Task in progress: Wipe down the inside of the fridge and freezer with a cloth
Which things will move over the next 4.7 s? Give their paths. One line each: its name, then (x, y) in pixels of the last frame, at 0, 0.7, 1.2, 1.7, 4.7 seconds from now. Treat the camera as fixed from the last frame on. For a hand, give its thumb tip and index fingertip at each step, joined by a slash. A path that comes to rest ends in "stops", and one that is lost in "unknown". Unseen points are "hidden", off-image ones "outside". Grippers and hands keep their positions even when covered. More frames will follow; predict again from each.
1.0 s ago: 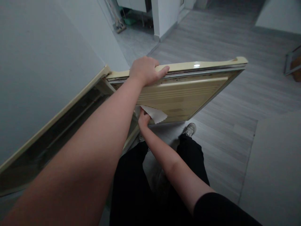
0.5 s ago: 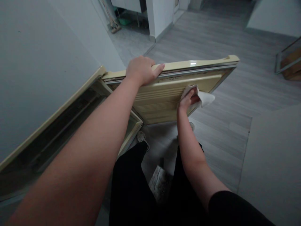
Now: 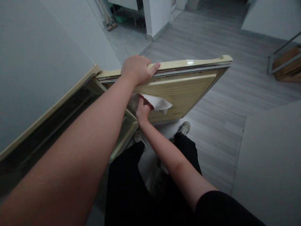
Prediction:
white cloth: (155, 102) (160, 99) (145, 101) hidden outside
small white freezer door: (166, 90) (164, 93) (164, 96) (165, 107) (74, 158)
left hand: (160, 67)/(155, 70) (160, 68)/(153, 72) (158, 71)/(150, 75) (160, 74)/(154, 75) (6, 219)/(27, 201)
right hand: (149, 94)/(151, 94) (139, 95)/(140, 92) (131, 110)/(127, 104) unknown

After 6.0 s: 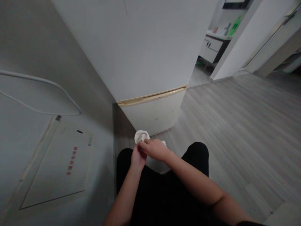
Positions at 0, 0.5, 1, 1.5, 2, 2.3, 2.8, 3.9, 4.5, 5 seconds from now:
white cloth: (143, 137) (141, 138) (149, 143) (158, 145) (156, 148) (158, 153) (156, 151) (155, 148) (161, 153) (178, 153)
large white fridge door: (141, 38) (141, 38) (141, 38) (141, 38) (141, 38) (141, 38) (141, 38) (141, 38) (142, 31) (141, 31)
left hand: (141, 141)/(142, 140) (140, 140)/(140, 142) (144, 151)/(150, 140) (158, 162)/(165, 154) (158, 153)/(158, 149) (153, 149)/(151, 145) (153, 149)/(152, 145) (149, 141)/(149, 142) (121, 79)/(102, 77) (118, 80)/(106, 85)

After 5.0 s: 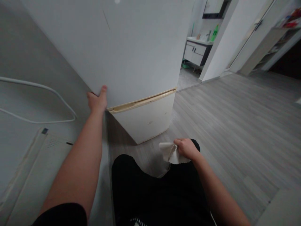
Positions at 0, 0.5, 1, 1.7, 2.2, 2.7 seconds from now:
white cloth: (172, 154) (187, 155) (167, 151) (182, 155) (177, 161) (172, 168)
small white freezer door: (146, 117) (146, 117) (146, 117) (146, 117) (147, 123) (149, 127)
large white fridge door: (125, 43) (124, 37) (108, 8) (224, 49) (235, 52) (245, 54)
left hand: (106, 88)/(95, 94) (109, 91)/(100, 98) (125, 122)/(115, 124) (118, 118)/(117, 121) unknown
right hand: (180, 145)/(177, 149) (187, 147)/(186, 149) (168, 144)/(167, 146) (188, 146)/(184, 146) unknown

